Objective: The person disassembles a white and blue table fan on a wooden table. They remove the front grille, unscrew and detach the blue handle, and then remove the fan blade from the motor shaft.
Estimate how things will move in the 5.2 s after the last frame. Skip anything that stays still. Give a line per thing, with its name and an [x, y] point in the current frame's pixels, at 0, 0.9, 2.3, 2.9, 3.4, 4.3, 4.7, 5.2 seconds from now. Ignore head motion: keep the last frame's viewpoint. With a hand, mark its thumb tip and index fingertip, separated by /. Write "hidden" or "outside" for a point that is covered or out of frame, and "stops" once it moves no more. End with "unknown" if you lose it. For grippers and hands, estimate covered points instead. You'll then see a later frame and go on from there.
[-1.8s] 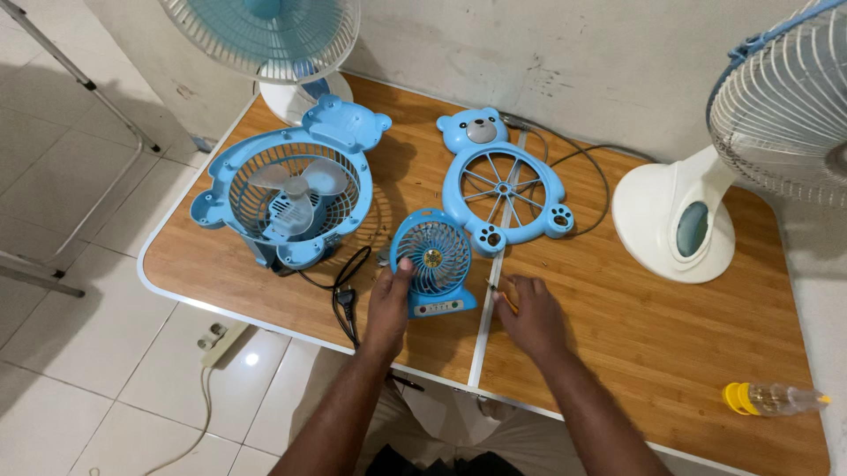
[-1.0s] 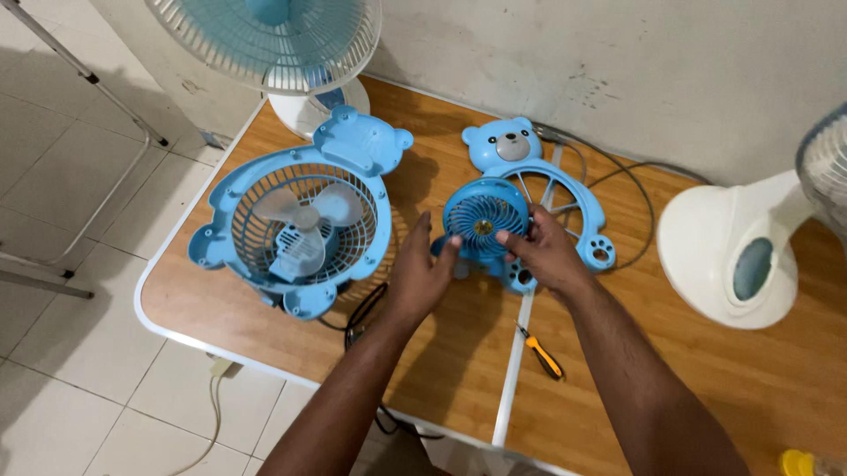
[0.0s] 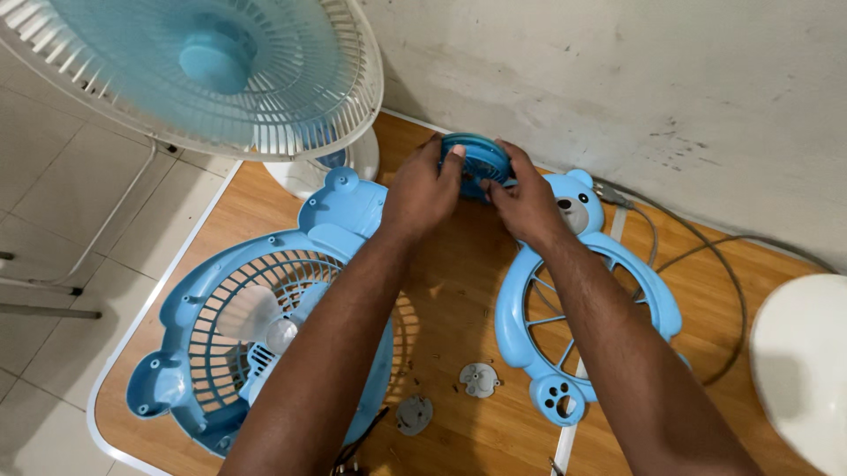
white table fan with blue-rimmed wire grille: [807, 370] [807, 370] [807, 370] [807, 370] [807, 370] outside outside outside
blue bear-shaped fan front cover: [582, 304] [582, 304] [605, 325] [602, 324] [739, 402] stops
left hand: [457, 150]/[444, 139] [510, 447]/[481, 390] [564, 413]/[560, 358] [553, 401]/[552, 345] [814, 466]/[760, 355] outside [614, 388]/[687, 380] [401, 398]/[434, 403]
right hand: [484, 185]/[497, 141] [574, 472]/[587, 442] outside/[600, 474] outside/[656, 462] outside outside unknown

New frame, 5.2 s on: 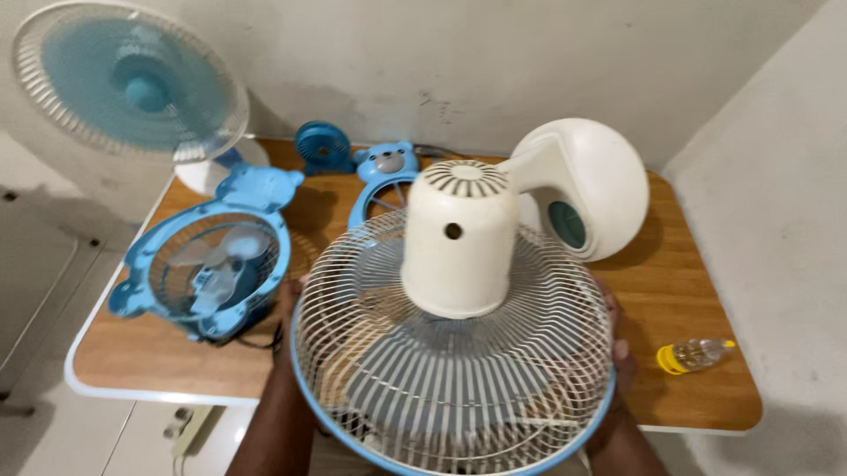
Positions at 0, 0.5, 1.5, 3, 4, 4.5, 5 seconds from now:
white table fan with blue-rimmed wire grille: [461, 297] [488, 317] [484, 328] [476, 321] [481, 326] [497, 298] [479, 281]
left hand: [300, 279]/[322, 277] [334, 298]/[364, 289] [357, 300]/[378, 273] [349, 286]/[367, 278] [389, 307]/[381, 285] [396, 339]/[363, 266] [396, 359]/[344, 276]
right hand: [621, 339]/[580, 276] [631, 365]/[590, 342] [602, 370]/[564, 352] [554, 361]/[525, 352] [558, 218]/[557, 226] [583, 194]/[577, 191] [584, 207]/[579, 170]

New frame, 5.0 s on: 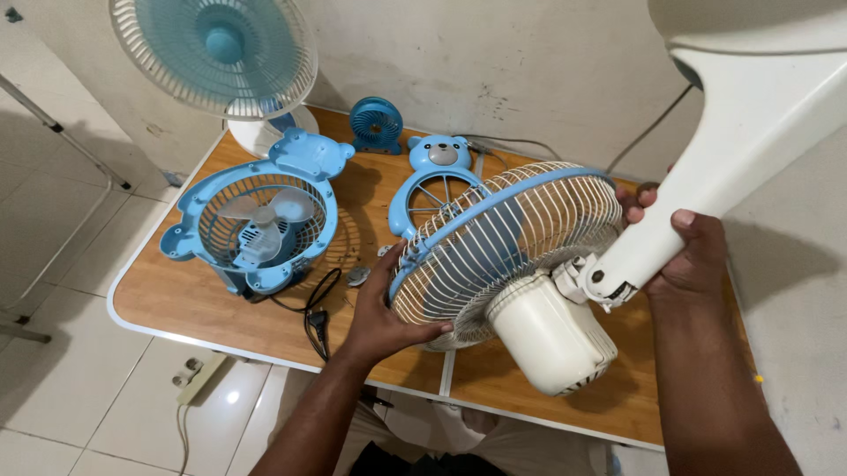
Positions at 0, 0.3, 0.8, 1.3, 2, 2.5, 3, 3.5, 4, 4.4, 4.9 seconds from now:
orange and black screwdriver: hidden hidden hidden hidden hidden hidden hidden hidden [628, 285] [689, 300] [664, 284]
white table fan with blue-rimmed wire grille: [543, 271] [538, 258] [538, 264] [562, 276] [539, 283] [487, 261] [464, 255] [472, 260] [496, 255] [502, 250] [521, 246]
left hand: [447, 331]/[406, 243] [452, 339]/[396, 255] [469, 358]/[400, 280] [464, 288]/[436, 212] [580, 185]/[556, 158] [455, 153]/[438, 132] [408, 143]/[396, 139] [433, 147]/[418, 151] [456, 145]/[439, 144] [467, 143]/[447, 141] [497, 191]/[475, 172]
right hand: [670, 217]/[667, 180] [660, 193]/[648, 142] [602, 185]/[665, 152] [624, 187]/[668, 143] [550, 199]/[572, 143] [619, 222]/[626, 221] [491, 297]/[492, 280] [512, 291]/[509, 280] [669, 296]/[661, 284] [760, 315]/[701, 300] [720, 299]/[690, 288]

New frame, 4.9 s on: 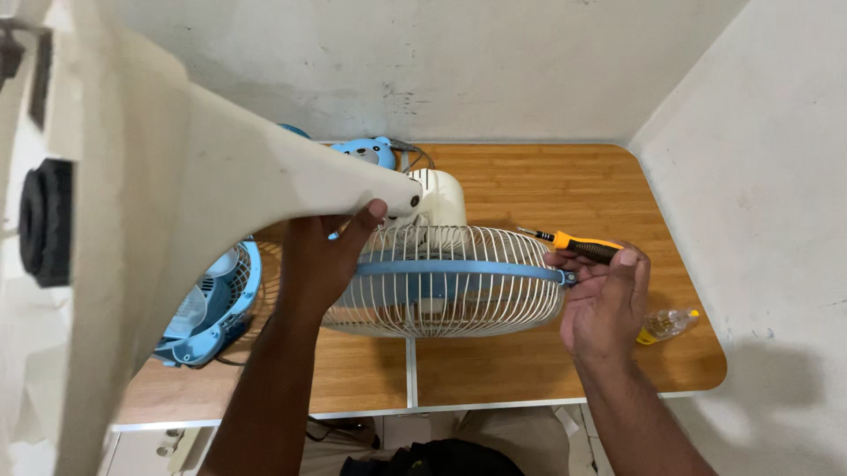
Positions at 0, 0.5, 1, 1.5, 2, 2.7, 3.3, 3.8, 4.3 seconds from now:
orange and black screwdriver: [578, 245] [560, 222] [557, 222] [615, 231] [608, 230] [586, 231] [579, 219] stops
white table fan with blue-rimmed wire grille: [423, 251] [430, 240] [426, 227] [437, 224] stops
left hand: [376, 205]/[355, 184] [360, 193]/[355, 219] [448, 315]/[444, 201] [456, 310]/[457, 204] [462, 312]/[463, 209] [461, 311]/[466, 204] [462, 308]/[471, 199] stops
right hand: [630, 249]/[604, 241] [601, 226]/[594, 211] [595, 223]/[588, 206] [635, 232]/[638, 211] [623, 235]/[625, 208] [600, 242]/[595, 216] [560, 235]/[580, 212] [569, 238]/[565, 208] [561, 222]/[562, 214]

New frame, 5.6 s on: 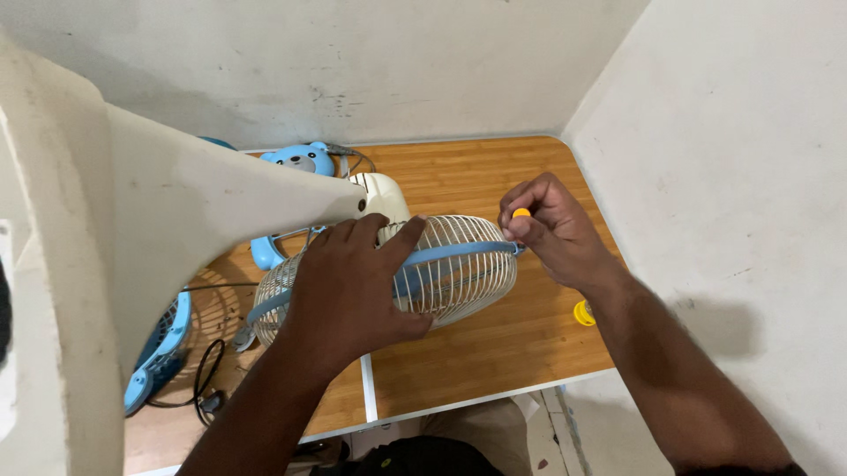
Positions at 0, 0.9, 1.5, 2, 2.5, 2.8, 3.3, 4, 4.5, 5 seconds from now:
right hand: [519, 221]/[517, 214] [523, 220]/[488, 213] [508, 229]/[500, 212] [521, 219]/[516, 208] [526, 212]/[508, 205] [534, 211]/[503, 204] [541, 208]/[511, 208] [534, 213]/[509, 220] [545, 200]/[510, 221] [531, 206]/[501, 219]

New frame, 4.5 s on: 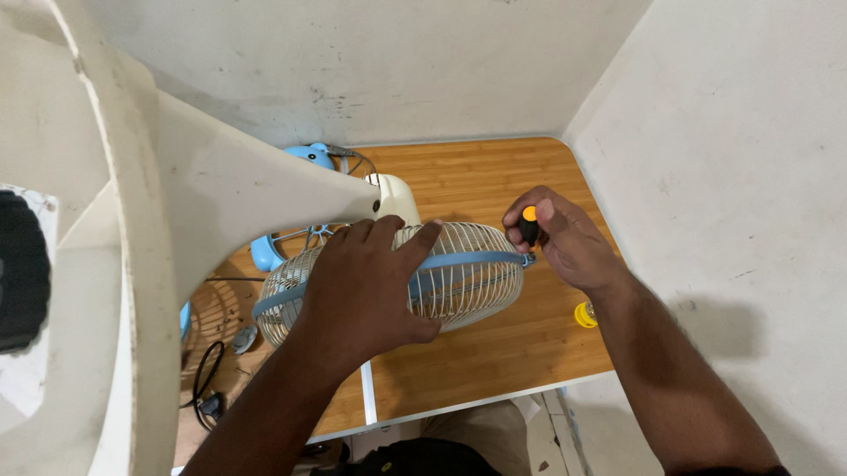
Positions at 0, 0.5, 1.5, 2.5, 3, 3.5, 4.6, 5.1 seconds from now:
orange and black screwdriver: [529, 226] [525, 228] [524, 226] [553, 210] hidden hidden [503, 328] [503, 328]
right hand: [551, 202]/[515, 224] [536, 209]/[506, 221] [537, 207]/[504, 220] [581, 178]/[543, 202] [502, 290]/[504, 284] [488, 316]/[492, 302] [530, 264]/[524, 257] [532, 264]/[526, 258]

